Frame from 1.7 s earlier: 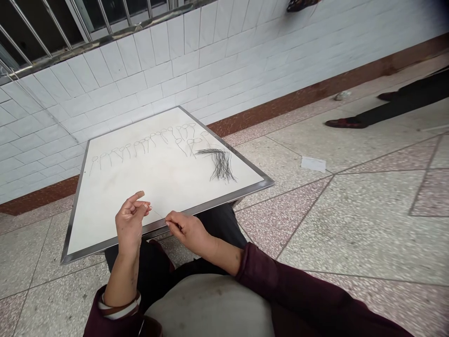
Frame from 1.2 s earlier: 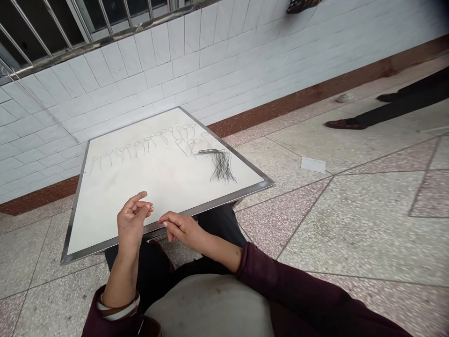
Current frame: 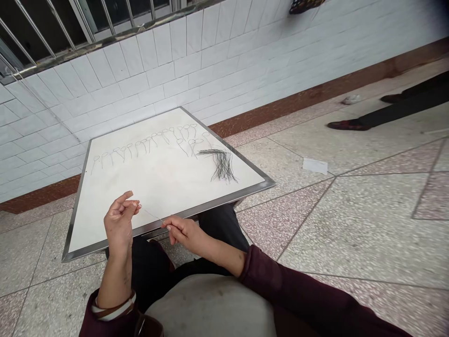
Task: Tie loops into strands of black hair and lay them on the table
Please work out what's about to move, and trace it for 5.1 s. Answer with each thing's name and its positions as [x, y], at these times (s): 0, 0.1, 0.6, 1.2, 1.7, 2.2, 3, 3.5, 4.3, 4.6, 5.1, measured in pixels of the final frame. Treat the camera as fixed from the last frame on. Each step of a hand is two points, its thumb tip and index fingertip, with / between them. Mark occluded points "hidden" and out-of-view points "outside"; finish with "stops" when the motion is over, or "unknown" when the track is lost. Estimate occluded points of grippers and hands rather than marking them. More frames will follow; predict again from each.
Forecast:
black hair strand: [151, 214] [151, 214] [148, 218] [150, 214] [148, 216] [148, 213] [134, 193] [134, 196] [135, 204] [135, 205] [141, 198]
left hand: [136, 200]/[131, 194] [136, 201]/[131, 194] [131, 200]/[125, 194] [137, 201]/[131, 193] [135, 200]/[129, 195] [130, 200]/[125, 194] [153, 216]/[152, 206] [157, 212]/[156, 206] [157, 212]/[156, 209] [156, 212]/[155, 208] [164, 215]/[163, 209]
right hand: [168, 227]/[161, 228] [168, 228]/[161, 228] [169, 236]/[161, 234] [161, 222]/[160, 217] [162, 224]/[159, 225] [167, 221]/[161, 224] [165, 219]/[164, 225] [164, 224]/[163, 228] [171, 222]/[165, 223] [169, 224]/[163, 221] [173, 205]/[169, 202]

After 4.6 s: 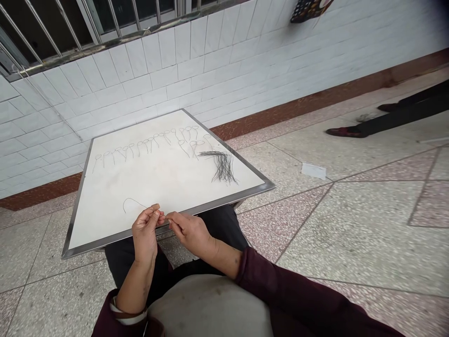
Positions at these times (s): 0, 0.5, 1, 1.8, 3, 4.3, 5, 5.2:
black hair strand: [138, 202] [144, 196] [167, 205] [189, 182] [178, 205] [189, 200] [209, 164] [219, 150]
left hand: [158, 210]/[157, 206] [166, 213]/[166, 208] [188, 224]/[191, 223] [180, 226]/[183, 226] [164, 217]/[169, 202] [198, 224]/[190, 204] [205, 198]/[196, 192] [188, 205]/[187, 203]
right hand: [171, 222]/[165, 220] [175, 204]/[172, 201] [167, 200]/[166, 203] [192, 183]/[192, 184] [188, 202]/[182, 204] [193, 200]/[187, 198] [213, 162]/[209, 164] [223, 152]/[218, 153]

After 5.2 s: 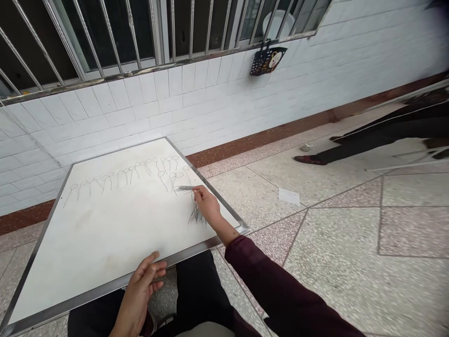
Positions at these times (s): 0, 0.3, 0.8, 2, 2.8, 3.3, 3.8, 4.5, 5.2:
black hair strand: [163, 180] [163, 180] [163, 180] [148, 192] [128, 263] [127, 263] [130, 261] [127, 263] [130, 269]
left hand: [155, 260]/[157, 252] [148, 271]/[149, 264] [152, 255]/[154, 250] [128, 243]/[130, 237] [118, 249]/[115, 237] [126, 265]/[119, 243] [127, 266]/[122, 247] [125, 268]/[124, 248] [123, 282]/[124, 251]
right hand: [195, 191]/[192, 192] [198, 189]/[197, 190] [201, 189]/[200, 191] [155, 206]/[154, 201] [131, 270]/[136, 267] [128, 260]/[129, 258] [132, 259]/[132, 258] [132, 259]/[127, 257] [139, 264]/[133, 265]

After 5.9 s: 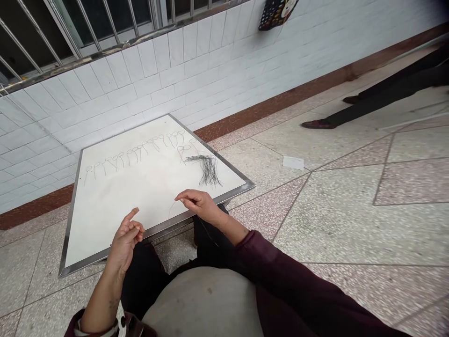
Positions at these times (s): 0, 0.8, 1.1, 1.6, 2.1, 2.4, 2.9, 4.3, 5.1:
black hair strand: [175, 200] [167, 228] [164, 227] [159, 220] [168, 214] [171, 210] [170, 209] [164, 212] [162, 212]
left hand: [142, 222]/[138, 208] [166, 231]/[167, 213] [161, 232]/[162, 213] [135, 228]/[137, 213] [165, 217]/[168, 198] [163, 214]/[165, 194] [166, 213]/[167, 194] [164, 209]/[157, 194] [162, 209]/[155, 196]
right hand: [183, 200]/[175, 200] [175, 225]/[168, 228] [173, 222]/[167, 225] [183, 210]/[177, 212] [175, 214]/[169, 213] [178, 212]/[174, 212] [174, 210]/[172, 211] [170, 216]/[165, 215] [169, 217]/[164, 215]

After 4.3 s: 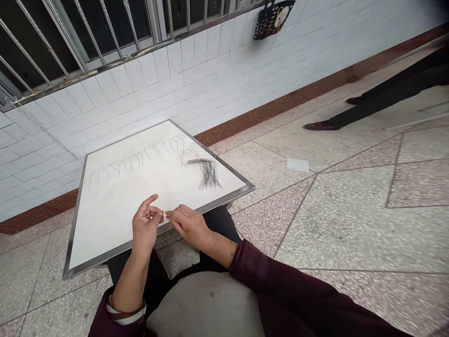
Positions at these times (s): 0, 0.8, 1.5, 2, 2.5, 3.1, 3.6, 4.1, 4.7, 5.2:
black hair strand: [164, 213] [163, 214] [165, 214] [162, 217] [155, 218] [155, 217] [156, 217] [154, 221] [150, 224] [149, 222]
left hand: [164, 210]/[157, 196] [162, 210]/[156, 198] [162, 208]/[156, 199] [159, 208]/[155, 200] [142, 206]/[137, 200] [145, 205]/[139, 196] [150, 207]/[145, 200] [147, 210]/[143, 202] [134, 209]/[129, 203] [137, 210]/[132, 203]
right hand: [169, 217]/[165, 217] [169, 218]/[164, 216] [169, 216]/[167, 217] [168, 222]/[168, 224] [168, 229]/[168, 230] [165, 218]/[165, 216] [164, 222]/[163, 225] [161, 227]/[163, 230] [166, 237]/[168, 239] [160, 227]/[160, 220]

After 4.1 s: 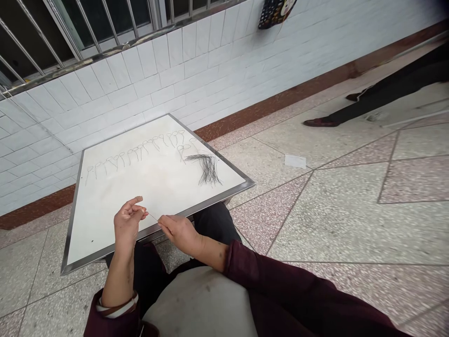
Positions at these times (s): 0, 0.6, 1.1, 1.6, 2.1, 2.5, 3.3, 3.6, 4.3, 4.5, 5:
black hair strand: [153, 217] [150, 221] [148, 218] [151, 221] [155, 220] [159, 209] [196, 176] [206, 159] [206, 158] [205, 158] hidden
left hand: [146, 206]/[142, 198] [133, 206]/[127, 199] [136, 207]/[131, 200] [143, 209]/[139, 203] [153, 211]/[149, 204] [154, 214]/[149, 203] [138, 216]/[135, 211] [132, 216]/[131, 213] [133, 216]/[134, 213] stops
right hand: [161, 224]/[162, 227] [165, 233]/[167, 235] [160, 224]/[160, 217] [162, 229]/[161, 233] [159, 223]/[156, 221] [169, 215]/[167, 219] [199, 179]/[198, 181] [210, 162]/[208, 163] [208, 161]/[208, 161] [206, 161]/[207, 161] [193, 147]/[192, 149]

